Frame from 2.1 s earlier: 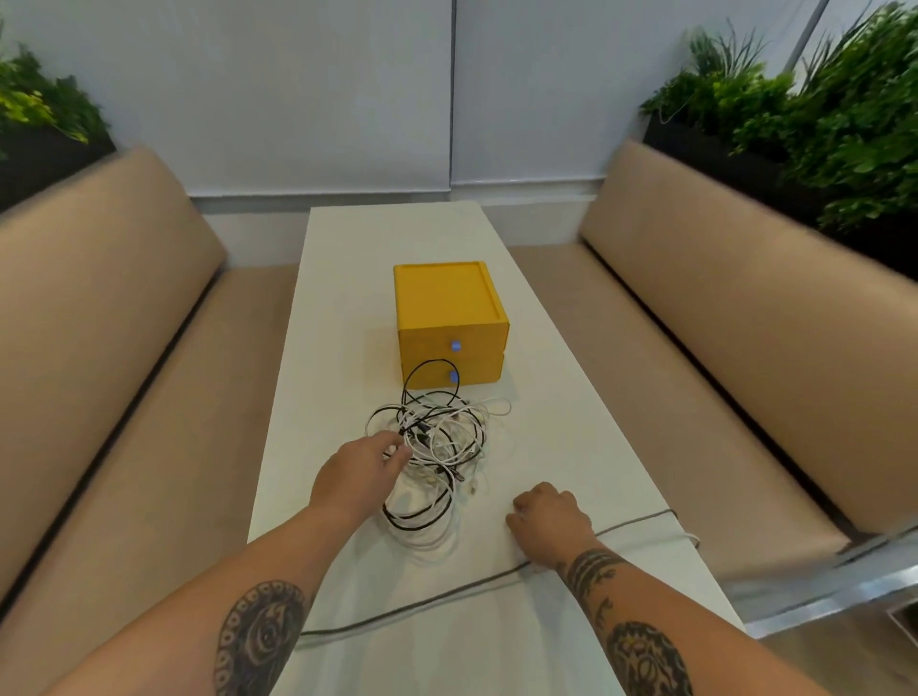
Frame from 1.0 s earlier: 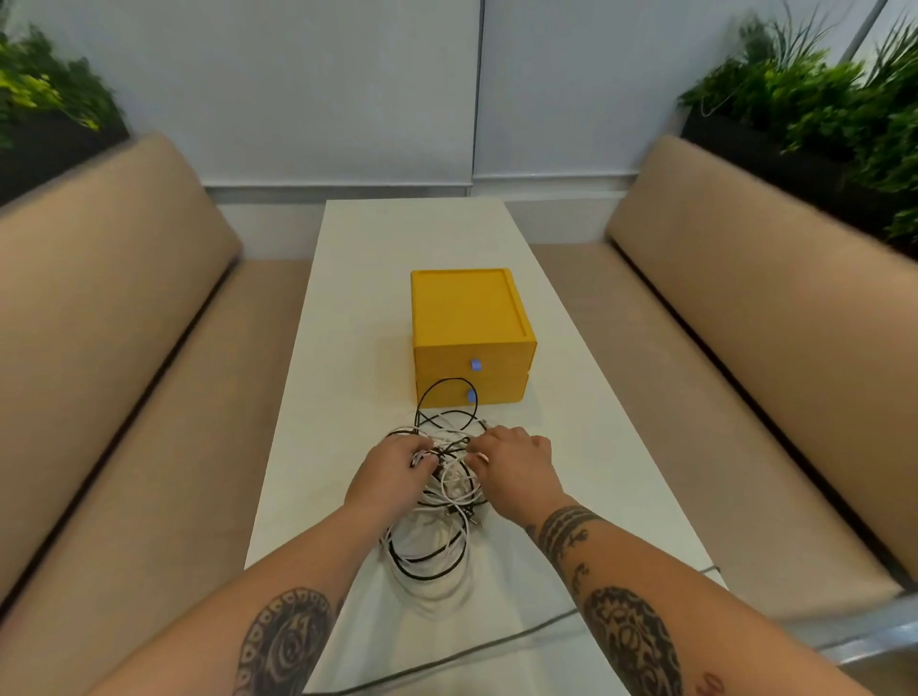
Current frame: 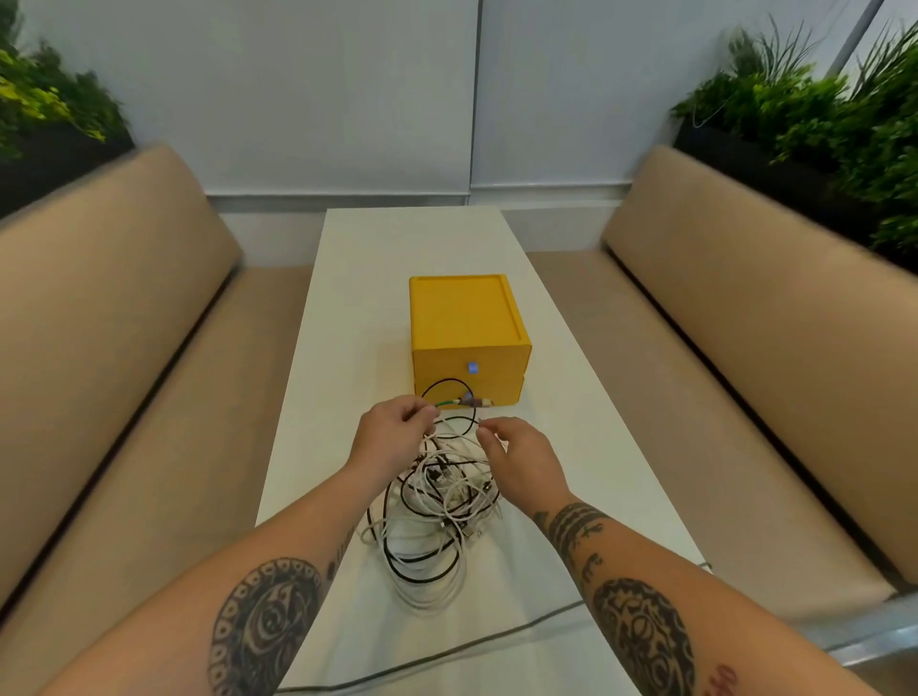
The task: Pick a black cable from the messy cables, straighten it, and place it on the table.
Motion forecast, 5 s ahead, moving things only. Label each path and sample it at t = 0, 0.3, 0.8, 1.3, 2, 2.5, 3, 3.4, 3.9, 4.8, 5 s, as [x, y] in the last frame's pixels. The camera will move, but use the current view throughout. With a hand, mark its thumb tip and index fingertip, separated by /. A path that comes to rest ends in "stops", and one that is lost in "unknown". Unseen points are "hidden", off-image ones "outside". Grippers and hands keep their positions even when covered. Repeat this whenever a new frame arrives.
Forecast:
black cable with brown plugs: [448, 382] [446, 392] [439, 350] [442, 307] [435, 320] [463, 303] [488, 323] [493, 317] [480, 356] [423, 362] [420, 337]
left hand: [432, 407]/[438, 420] [430, 351]/[441, 359] [430, 378]/[446, 381] [427, 361]/[439, 369] [430, 345]/[448, 355] [422, 376]/[439, 381] [406, 343]/[427, 346] [401, 337]/[415, 344] [428, 332]/[431, 338] [345, 351]/[350, 365] [364, 326]/[370, 354]
right hand: [480, 429]/[479, 426] [438, 429]/[437, 415] [448, 335]/[437, 345] [498, 319]/[483, 330] [455, 338]/[440, 339] [500, 277]/[486, 278] [545, 309]/[535, 312] [591, 296]/[580, 291] [556, 319]/[584, 311] [494, 357]/[494, 381] [475, 332]/[471, 351]

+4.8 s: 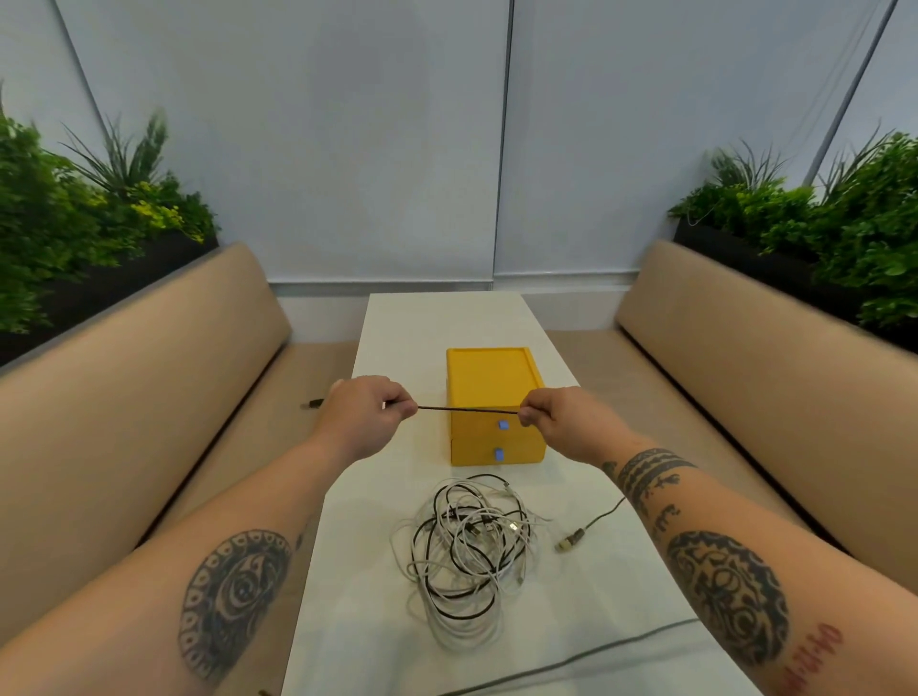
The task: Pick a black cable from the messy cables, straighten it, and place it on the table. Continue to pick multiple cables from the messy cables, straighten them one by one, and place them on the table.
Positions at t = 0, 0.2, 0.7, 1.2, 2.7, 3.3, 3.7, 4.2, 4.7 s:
black cable with brown plugs: [468, 410] [466, 390] [483, 391] [469, 448] [527, 670] [521, 656] [523, 657] [502, 667] [502, 667]
left hand: [409, 399]/[412, 411] [427, 379]/[429, 402] [412, 382]/[423, 399] [351, 445]/[362, 456] outside/[368, 692] [366, 695]/[374, 680] [389, 685]/[379, 659] [434, 568]/[424, 579] [452, 534]/[452, 541]
right hand: [525, 407]/[525, 426] [510, 385]/[507, 401] [545, 391]/[546, 412] [581, 447]/[584, 471] [667, 648]/[659, 628] [660, 644]/[655, 644] [650, 644]/[645, 629] [569, 589]/[565, 584] [478, 549]/[477, 531]

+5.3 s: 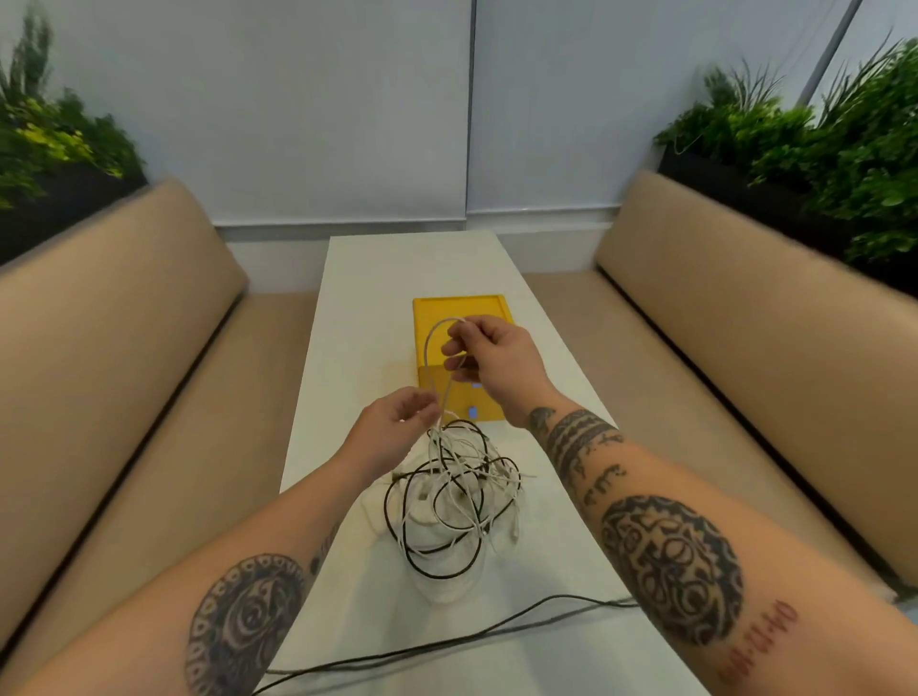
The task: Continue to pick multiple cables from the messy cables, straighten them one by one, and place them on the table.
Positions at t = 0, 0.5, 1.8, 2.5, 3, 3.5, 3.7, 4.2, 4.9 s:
white cable: [445, 321] [509, 253] [491, 296] [487, 311] [490, 342] [454, 335] [447, 335] [465, 341] [462, 383]
left hand: [437, 405]/[442, 403] [427, 350]/[435, 345] [454, 343]/[457, 340] [439, 320]/[454, 326] [452, 328]/[459, 341] [407, 331]/[415, 345] [355, 338]/[363, 352] [451, 322]/[457, 359] [370, 369]/[373, 398]
right hand: [461, 328]/[450, 337] [544, 274]/[523, 274] [466, 318]/[458, 322] [515, 337]/[505, 343] [542, 363]/[550, 348] [493, 328]/[496, 346] [530, 323]/[537, 341] [472, 329]/[483, 340] [547, 376]/[543, 393]

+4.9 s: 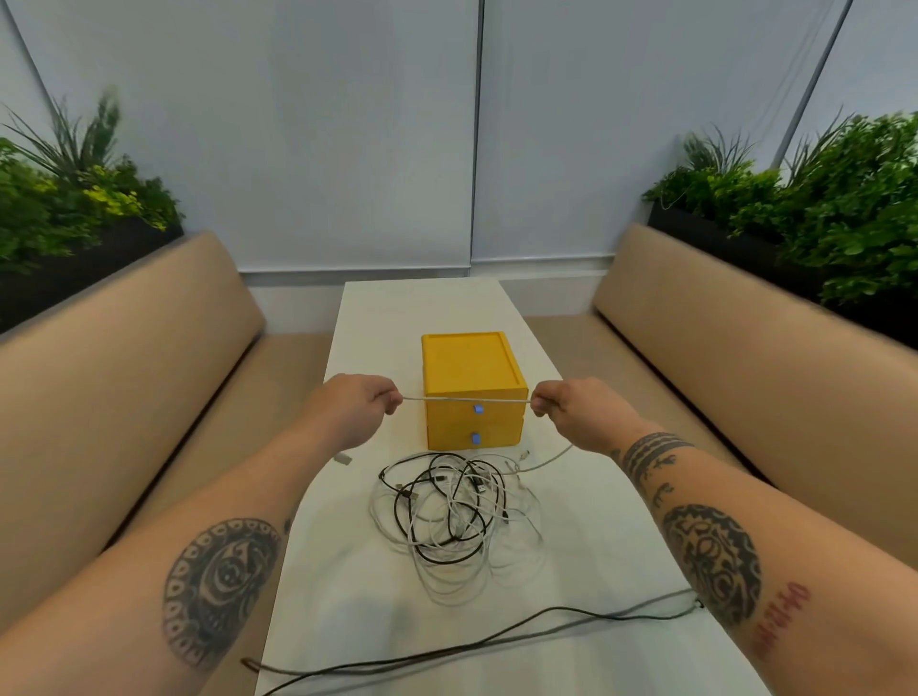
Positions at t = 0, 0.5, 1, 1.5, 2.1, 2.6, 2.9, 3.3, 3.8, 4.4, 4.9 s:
white cable: [466, 400] [460, 424] [450, 401] [493, 485] [500, 632] [474, 657] stops
left hand: [386, 391]/[389, 415] [352, 417]/[352, 439] [311, 401]/[318, 415] [311, 473]/[312, 494] [291, 652]/[308, 659] [411, 661]/[394, 622] [411, 668]/[409, 663] [420, 616]/[419, 618] [405, 518]/[408, 516] [391, 493]/[394, 492] [374, 477]/[368, 475]
right hand: [541, 399]/[537, 414] [566, 424]/[560, 440] [579, 398]/[576, 421] [653, 485]/[658, 506] [667, 594]/[672, 605] [574, 612]/[568, 560] [562, 633]/[559, 631] [555, 607]/[551, 613] [478, 553]/[474, 557] [443, 551]/[442, 555] [435, 521]/[431, 520]

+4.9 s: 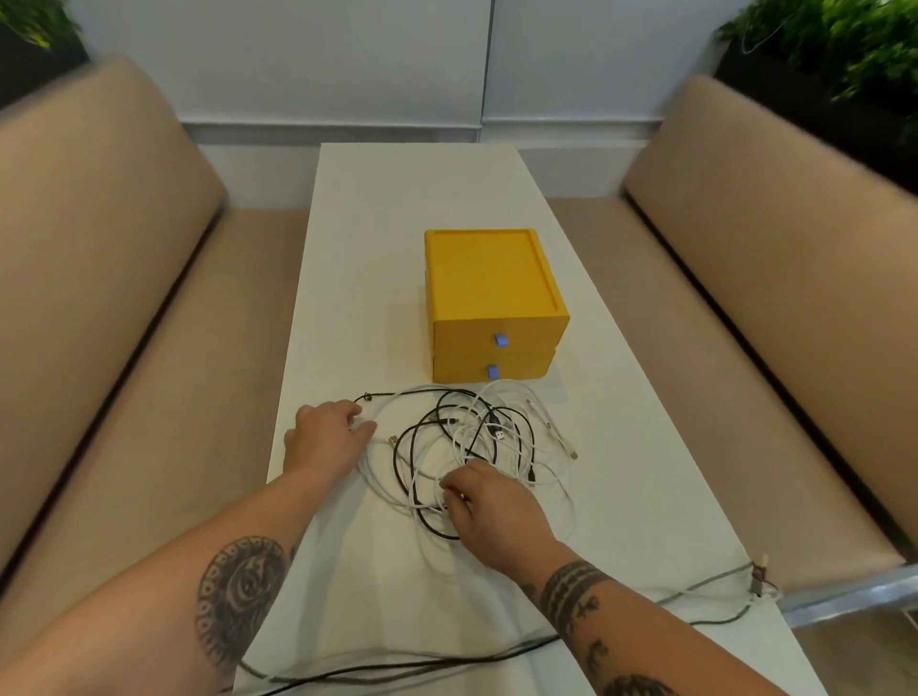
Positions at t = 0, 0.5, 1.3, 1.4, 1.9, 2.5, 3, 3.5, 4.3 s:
thin black USB cable: [452, 402] [456, 399] [456, 397] [459, 396] [474, 378] [484, 345] [533, 328] [484, 212] [469, 291]
left hand: [368, 420]/[360, 415] [347, 426]/[351, 430] [368, 421]/[361, 424] [362, 418]/[358, 427] [393, 342]/[407, 346] [350, 342]/[383, 328] [396, 239]/[435, 273] [308, 273]/[337, 290] [330, 289]/[341, 325]
right hand: [446, 489]/[441, 483] [451, 481]/[442, 476] [468, 494]/[454, 484] [471, 495]/[457, 485] [486, 397]/[479, 379] [475, 293]/[467, 309] [477, 220]/[459, 224] [550, 240]/[525, 273] [595, 292]/[599, 327]

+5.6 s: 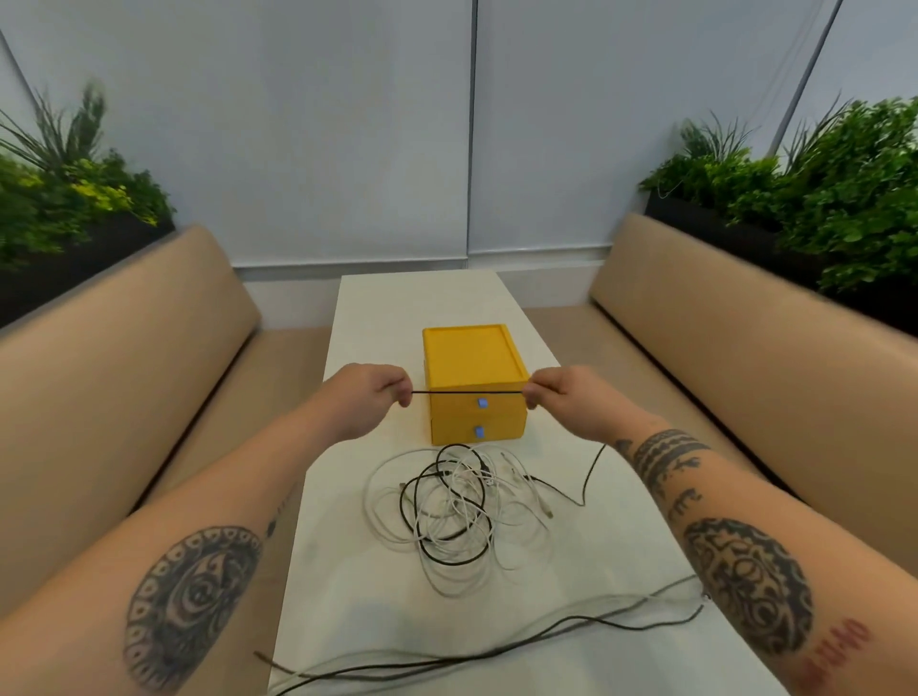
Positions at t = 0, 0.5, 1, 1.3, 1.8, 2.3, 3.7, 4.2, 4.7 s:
thin black USB cable: [468, 392] [467, 483] [474, 571] [479, 587] [500, 609] [481, 614] [485, 650] stops
left hand: [397, 384]/[401, 408] [333, 486]/[340, 502] [298, 581]/[302, 600] [304, 606]/[307, 621] [314, 645]/[317, 663] [383, 691]/[372, 643] [410, 615]/[414, 627] [423, 533]/[425, 535] [441, 566]/[440, 564]
right hand: [526, 385]/[532, 411] [587, 472]/[603, 497] [634, 556]/[638, 574] [650, 565]/[643, 574] [667, 579]/[661, 588] [585, 633]/[566, 590] [587, 616]/[583, 613] [510, 552]/[508, 554] [471, 564]/[468, 554]

